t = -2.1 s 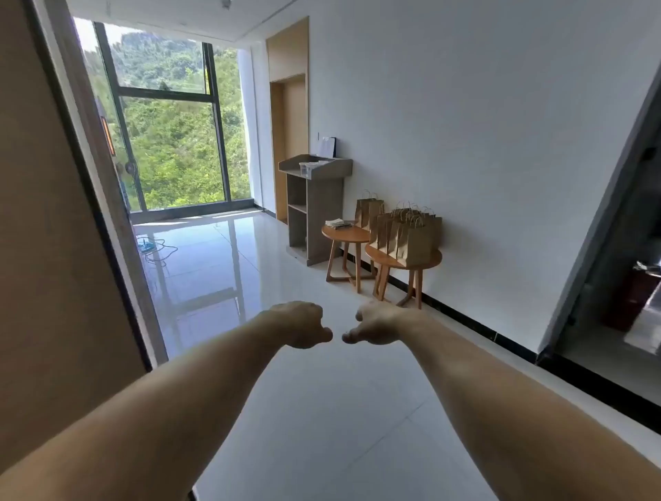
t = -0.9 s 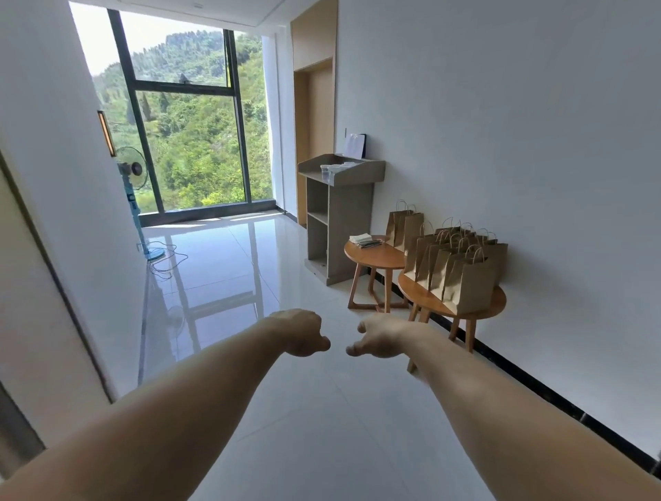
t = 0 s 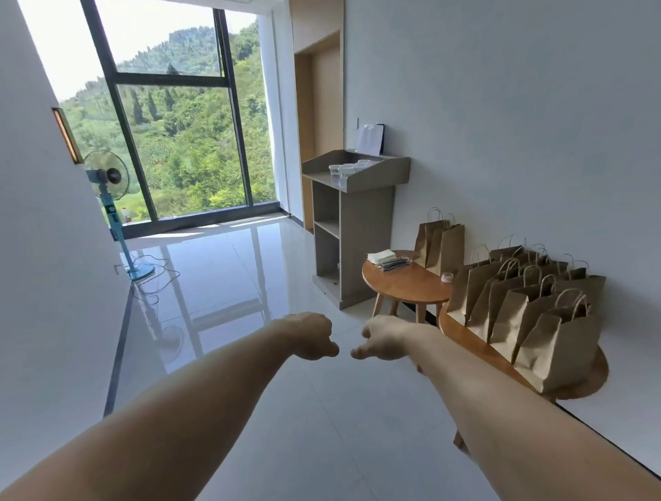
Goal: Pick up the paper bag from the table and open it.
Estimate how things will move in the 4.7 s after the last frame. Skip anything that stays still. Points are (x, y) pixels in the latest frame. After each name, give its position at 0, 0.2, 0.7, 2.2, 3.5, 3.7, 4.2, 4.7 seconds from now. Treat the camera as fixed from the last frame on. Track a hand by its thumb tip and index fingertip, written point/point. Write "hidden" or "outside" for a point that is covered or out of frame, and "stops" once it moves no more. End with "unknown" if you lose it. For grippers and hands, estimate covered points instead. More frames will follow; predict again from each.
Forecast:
brown paper bag with handles: (447, 250) (447, 250) (447, 250) (447, 250) (447, 250) (444, 247) (435, 234) (410, 251)
left hand: (337, 345)/(324, 333) (343, 292)/(332, 286) (326, 244)/(322, 238) (364, 198)/(365, 197) (431, 223)/(431, 226) (431, 224)/(430, 227) (433, 218)/(427, 222) (413, 239)/(407, 243)
right hand: (349, 352)/(362, 338) (355, 305)/(367, 298) (337, 255)/(347, 253) (367, 202)/(374, 204) (447, 229)/(444, 232) (444, 233)/(442, 231) (434, 222)/(429, 219) (412, 244)/(409, 240)

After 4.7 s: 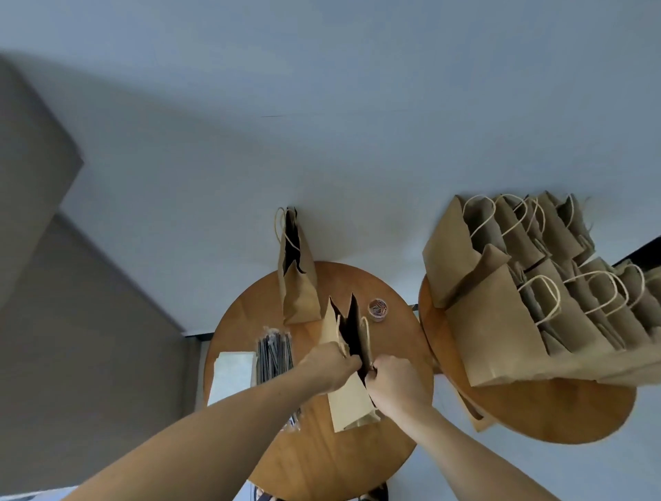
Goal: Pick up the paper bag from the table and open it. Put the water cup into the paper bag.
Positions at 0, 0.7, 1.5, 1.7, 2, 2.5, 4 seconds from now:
brown paper bag with handles: (349, 367) (356, 373) (363, 397) stops
left hand: (359, 356)/(341, 368) (301, 400)/(301, 405) (348, 377)/(323, 313) (329, 320)/(303, 283) (265, 282)/(237, 245) outside outside
right hand: (372, 369)/(377, 381) (402, 364)/(408, 364) (377, 372)/(374, 331) (360, 321)/(362, 288) (311, 290)/(314, 249) outside outside

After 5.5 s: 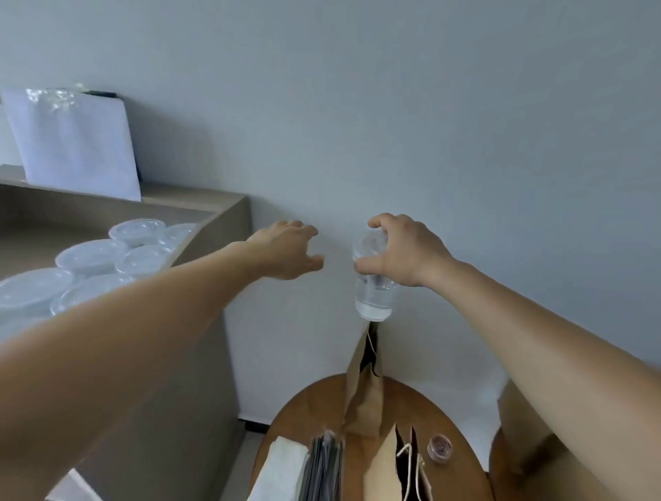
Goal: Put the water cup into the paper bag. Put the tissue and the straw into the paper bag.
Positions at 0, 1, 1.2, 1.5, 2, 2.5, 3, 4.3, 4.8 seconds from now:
brown paper bag with handles: (399, 471) outside outside outside outside outside outside outside outside
clear lidded plastic water cup: (375, 277) (418, 411) (425, 422) (426, 456) outside outside hidden hidden hidden
left hand: (323, 257)/(313, 226) (409, 493)/(386, 500) (380, 485)/outside (371, 488)/outside (370, 498)/outside (367, 485)/(368, 500) (395, 485)/(385, 479) (265, 463)/(263, 458) (271, 463)/(268, 455)
right hand: (356, 264)/(369, 221) (403, 411)/(422, 369) (412, 430)/(425, 381) (432, 493)/(405, 428) outside/(408, 463) outside/(383, 495) outside (296, 465)/(306, 474) (304, 460)/(302, 472)

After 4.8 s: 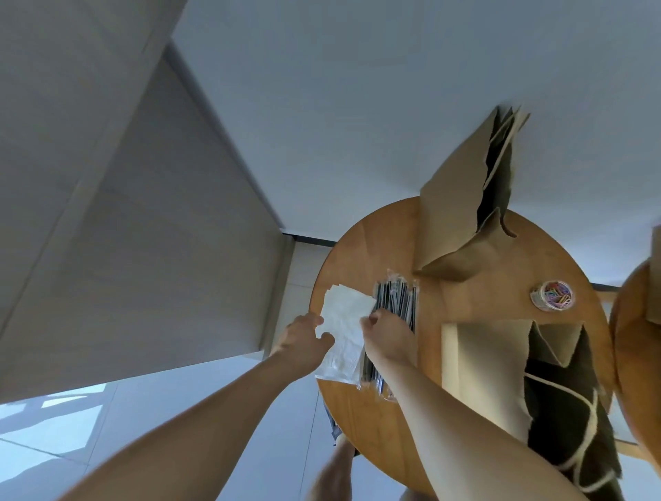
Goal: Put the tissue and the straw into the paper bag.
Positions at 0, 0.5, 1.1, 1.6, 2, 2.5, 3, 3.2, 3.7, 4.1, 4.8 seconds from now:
brown paper bag with handles: (527, 395) (527, 395) (527, 395) (527, 395) (527, 395) (527, 395) (527, 395) (514, 417) (543, 428) (549, 424) (547, 419)
white tissue: (345, 333) (353, 331) (346, 334) (369, 320) (398, 302) (648, 293) outside (643, 306) outside (550, 422) (512, 409)
wrapped black straw: hidden hidden (405, 340) (386, 309) (404, 300) (655, 286) outside (636, 308) (660, 341) (541, 416) (511, 397)
left hand: (328, 329)/(321, 313) (350, 326)/(346, 322) (336, 327)/(339, 321) (362, 323)/(364, 324) (407, 300)/(399, 293) (642, 275)/(618, 261) (545, 490)/(501, 384) (547, 445)/(499, 421) (519, 424)/(518, 448) (512, 421)/(518, 453) (501, 436)/(502, 471)
right hand: (369, 315)/(367, 327) (370, 328)/(368, 318) (405, 340)/(404, 352) (383, 337)/(388, 334) (391, 332)/(403, 337) (567, 299)/(569, 274) outside (598, 288)/(600, 285) (632, 346)/(633, 339) (541, 424)/(537, 408) (509, 404)/(519, 396)

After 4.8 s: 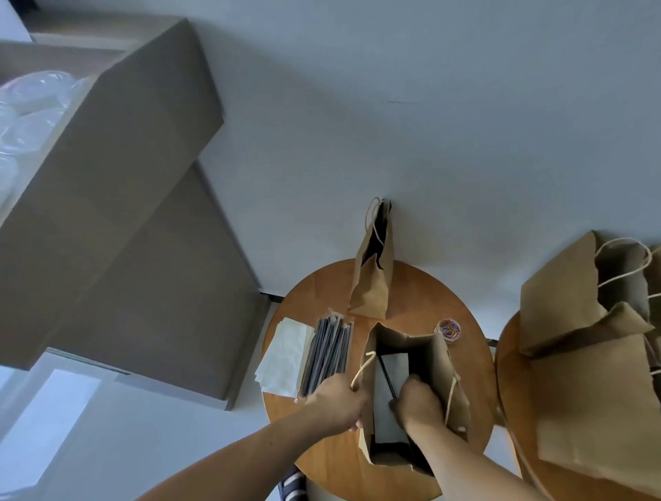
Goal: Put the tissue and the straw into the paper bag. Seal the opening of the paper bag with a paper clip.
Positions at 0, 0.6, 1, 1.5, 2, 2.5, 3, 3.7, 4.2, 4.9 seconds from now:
brown paper bag with handles: (410, 398) (404, 401) (398, 399) (397, 398) (417, 403) (421, 400) (427, 393) (432, 389) (427, 394) (418, 393)
white tissue: (390, 395) (411, 393) hidden hidden hidden hidden hidden hidden hidden hidden
wrapped black straw: (390, 386) (406, 400) hidden hidden hidden hidden hidden hidden hidden hidden
small paper clip: hidden hidden hidden hidden hidden hidden hidden hidden (455, 314) (455, 362)
left hand: (361, 390)/(362, 415) (393, 388)/(389, 381) (397, 422)/(411, 386) (401, 393)/(394, 406) (411, 379)/(409, 386) (426, 368)/(417, 365) (425, 356)/(414, 361) (421, 351)/(411, 357) (420, 356)/(408, 367) (417, 355)/(404, 362)
right hand: (393, 396)/(399, 388) (449, 337)/(448, 340) (418, 380)/(402, 387) (420, 381)/(415, 368) (443, 380)/(451, 382) (450, 382)/(453, 383) (469, 331)/(466, 341) (452, 331)/(452, 330) (452, 316)/(458, 319) (457, 370)/(456, 359)

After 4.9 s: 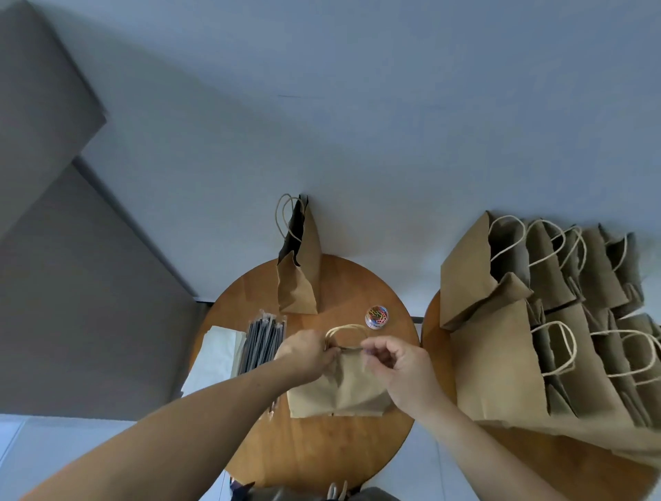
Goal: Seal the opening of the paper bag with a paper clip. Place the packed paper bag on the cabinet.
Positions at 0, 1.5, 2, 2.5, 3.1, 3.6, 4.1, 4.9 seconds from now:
brown paper bag with handles: (341, 382) (344, 392) (344, 391) (342, 392) (347, 386) (341, 379) (231, 405) hidden
small paper clip: (362, 349) (347, 352) (351, 356) (351, 361) (348, 358) (340, 339) (217, 323) hidden
left hand: (335, 346)/(324, 355) (346, 356)/(340, 360) (343, 354)/(343, 359) (340, 360)/(334, 358) (300, 380)/(299, 380) (278, 365)/(275, 376) (90, 414)/(108, 424) unknown
right hand: (365, 356)/(360, 346) (350, 348)/(345, 345) (351, 350)/(360, 355) (353, 352)/(354, 347) (389, 377)/(394, 370) (389, 347)/(392, 347) (313, 308)/(316, 304) unknown

